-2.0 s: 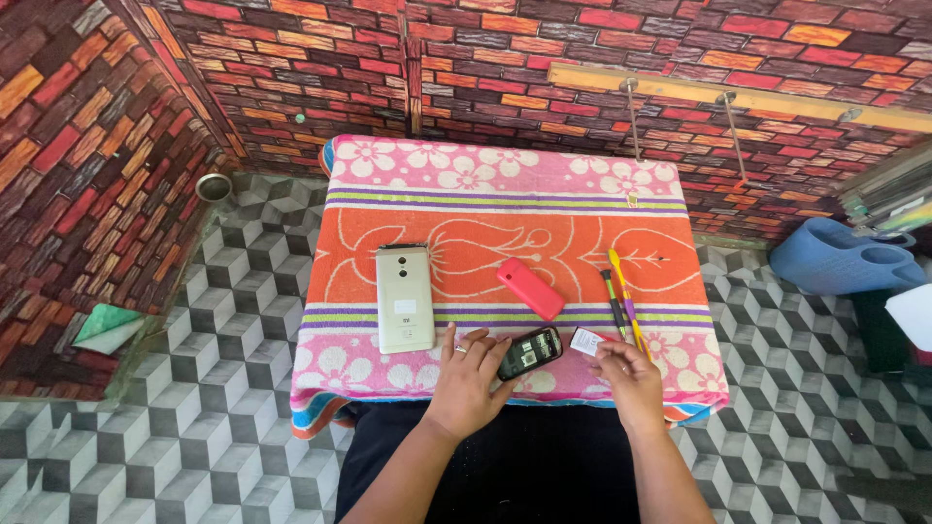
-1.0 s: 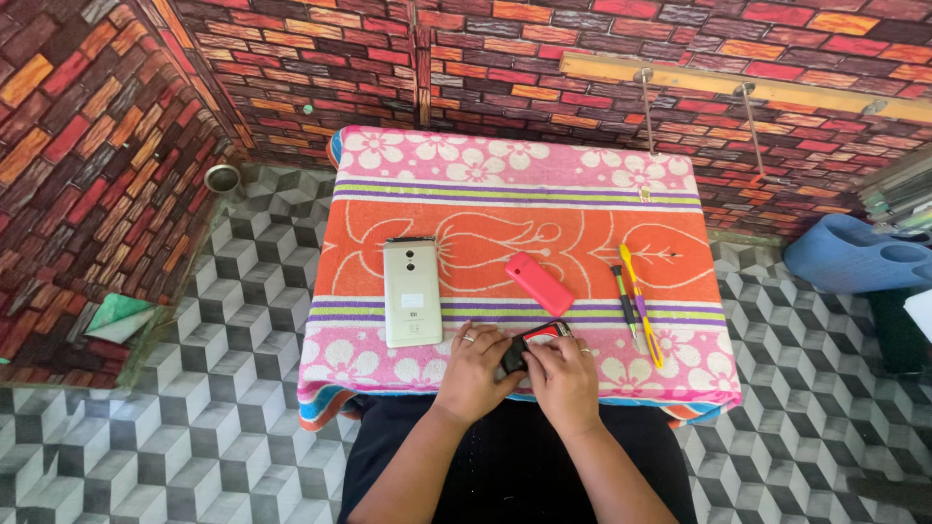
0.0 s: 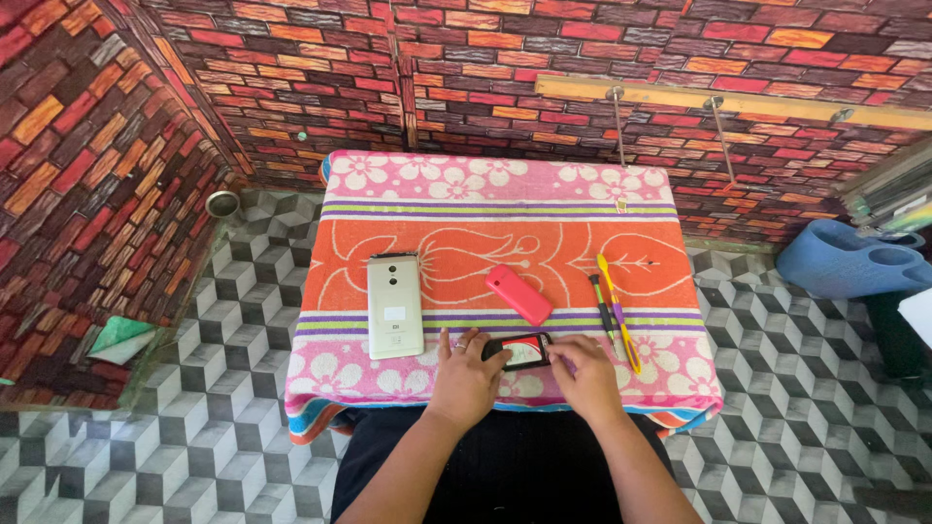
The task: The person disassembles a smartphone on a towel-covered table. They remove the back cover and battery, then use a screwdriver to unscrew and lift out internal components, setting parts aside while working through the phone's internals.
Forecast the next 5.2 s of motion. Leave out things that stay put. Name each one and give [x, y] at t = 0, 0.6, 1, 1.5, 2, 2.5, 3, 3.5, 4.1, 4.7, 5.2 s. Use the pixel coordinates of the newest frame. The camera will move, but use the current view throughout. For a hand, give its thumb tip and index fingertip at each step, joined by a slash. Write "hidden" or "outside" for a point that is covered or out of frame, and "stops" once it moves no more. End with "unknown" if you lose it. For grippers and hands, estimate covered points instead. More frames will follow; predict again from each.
small black keypad phone: [518, 351] [515, 354] [490, 351] [514, 351] [520, 353] [523, 350] [526, 350] [528, 353] [516, 355] [505, 344] hidden
red phone back cover: [518, 294] [530, 320] [522, 348] [513, 350] [518, 352] [522, 347] [525, 347] [530, 367] [514, 356] [502, 350] [344, 224]
left hand: [499, 374]/[507, 352] [493, 379]/[479, 320] [496, 376]/[487, 326] [497, 375]/[491, 337] [495, 377]/[492, 342] [497, 357]/[495, 339] [501, 358]/[500, 341] [514, 376]/[515, 353] [499, 362]/[497, 343] [520, 359]/[503, 323] [369, 244]/[332, 223]
right hand: [552, 357]/[549, 346] [557, 352]/[552, 315] [561, 369]/[544, 337] [550, 369]/[538, 340] [548, 375]/[545, 351] [545, 358]/[547, 337] [553, 352]/[547, 335] [568, 337]/[554, 335] [545, 367]/[543, 353] [525, 384]/[528, 363] [541, 357]/[546, 341]

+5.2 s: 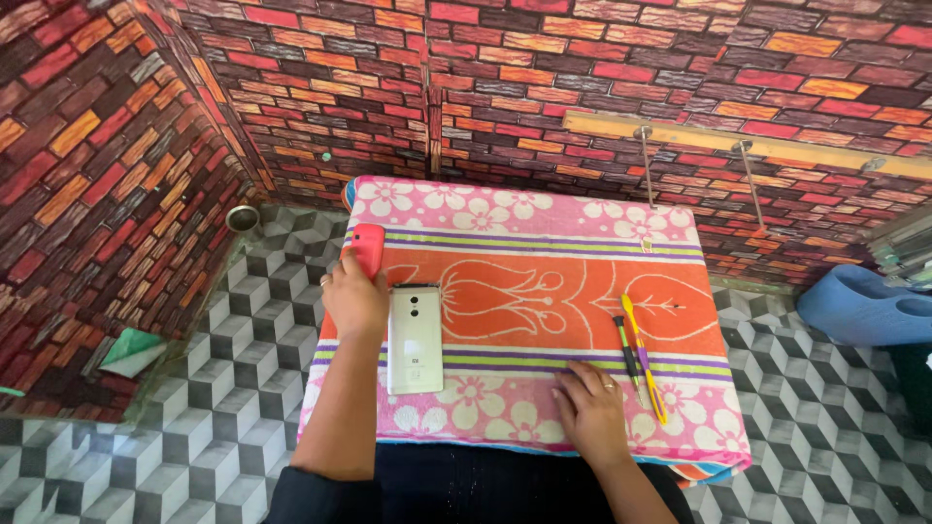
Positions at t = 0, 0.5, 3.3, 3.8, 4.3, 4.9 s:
red phone back cover: [366, 249] [360, 272] stops
silver smartphone: [415, 339] [417, 337] [531, 379] [537, 379] [543, 385] [533, 384]
black battery with red logo: hidden hidden [517, 372] [524, 376] [521, 379] [431, 339]
left hand: [387, 268]/[352, 245] [442, 337]/[377, 296] [486, 407]/[484, 350] [504, 406]/[492, 353] [506, 412]/[483, 357] [474, 393]/[448, 342]

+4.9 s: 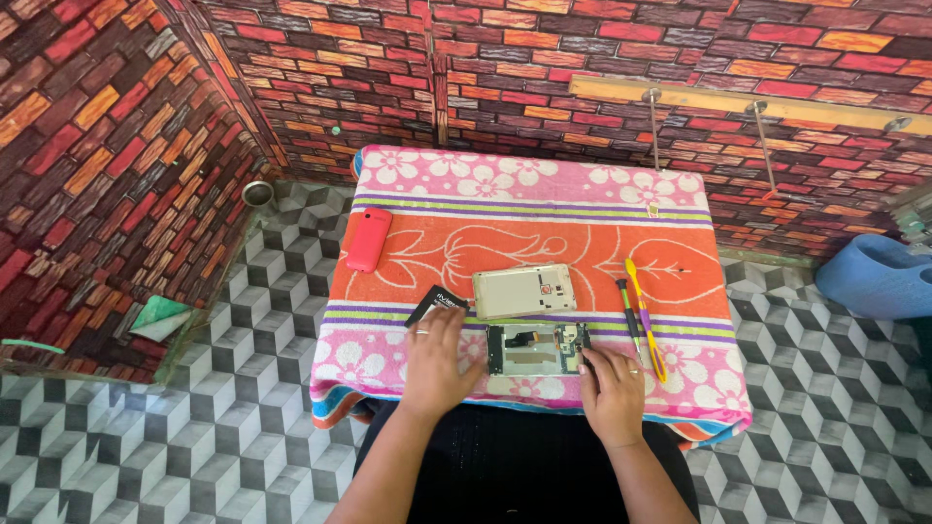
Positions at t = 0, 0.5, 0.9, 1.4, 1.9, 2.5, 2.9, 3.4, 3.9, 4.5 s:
black and green screwdriver: [631, 316] [631, 316] [631, 316] [631, 316] [627, 300] [629, 328] [618, 348] [601, 278] [648, 324] [623, 364]
left hand: [481, 360]/[455, 310] [501, 376]/[490, 327] [515, 389]/[510, 360] [520, 380]/[490, 330] [515, 380]/[485, 334] [516, 376]/[492, 326] [517, 377]/[499, 324] [512, 380]/[498, 328] [512, 375]/[499, 325] [511, 371]/[509, 345]
right hand: [583, 366]/[586, 351] [584, 377]/[587, 355] [585, 379]/[590, 355] [599, 367]/[603, 350] [631, 327]/[631, 308] [621, 343]/[660, 294] [604, 355]/[637, 328] [589, 292]/[624, 261] [628, 339]/[688, 316] [610, 377]/[653, 355]

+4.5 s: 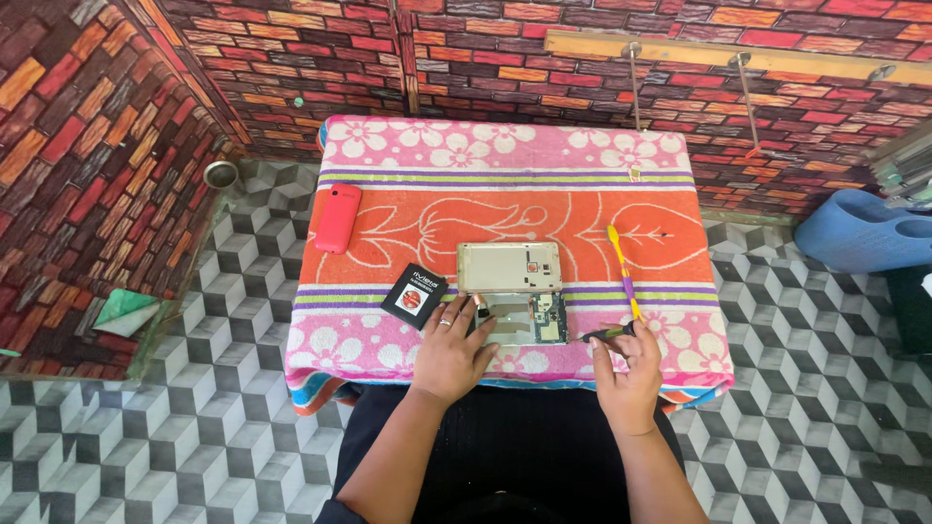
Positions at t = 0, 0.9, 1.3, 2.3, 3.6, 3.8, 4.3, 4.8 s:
right hand: [595, 345]/[637, 322] [592, 348]/[625, 323] [584, 343]/[610, 324] [588, 333]/[613, 313] [594, 339]/[623, 317] [593, 333]/[622, 312] [584, 333]/[604, 317] [600, 340]/[629, 320]

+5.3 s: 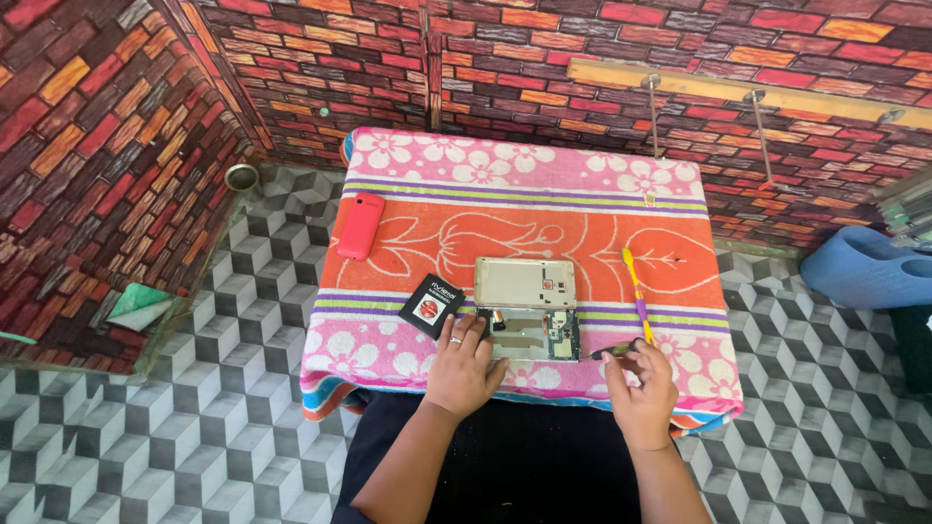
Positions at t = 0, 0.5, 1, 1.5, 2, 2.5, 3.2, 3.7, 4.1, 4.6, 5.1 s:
black and green screwdriver: [613, 351] [606, 354] [613, 350] [612, 352] [613, 351] [626, 349] [576, 366] [586, 361] [561, 365] [581, 337] [523, 292]
right hand: [607, 361]/[640, 339] [598, 362]/[628, 344] [601, 359]/[634, 338] [604, 363]/[637, 341] [606, 363]/[638, 339] [617, 362]/[651, 333] [590, 369]/[585, 361] [590, 369]/[590, 358] [588, 371]/[581, 365] [586, 348]/[588, 337] [522, 298]/[528, 287]

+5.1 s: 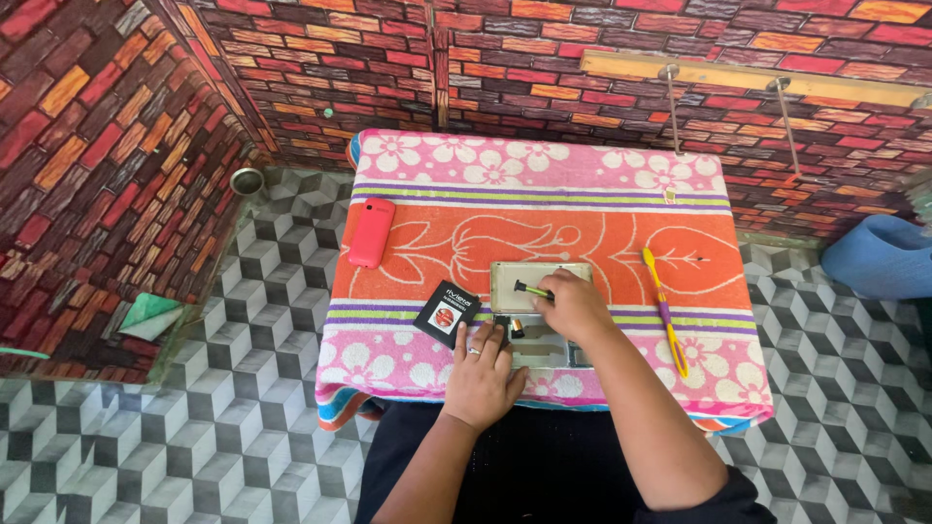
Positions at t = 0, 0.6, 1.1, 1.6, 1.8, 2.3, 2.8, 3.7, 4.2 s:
black and green screwdriver: [536, 291] [639, 316] [628, 347] [608, 353] [608, 355] [597, 355] [603, 350] [629, 327] [626, 333]
right hand: [535, 298]/[541, 286] [631, 320]/[668, 292] [614, 359]/[659, 339] [593, 363]/[629, 341] [593, 365]/[629, 343] [586, 362]/[614, 344] [590, 356]/[616, 336] [620, 337]/[659, 316] [617, 343]/[653, 322]

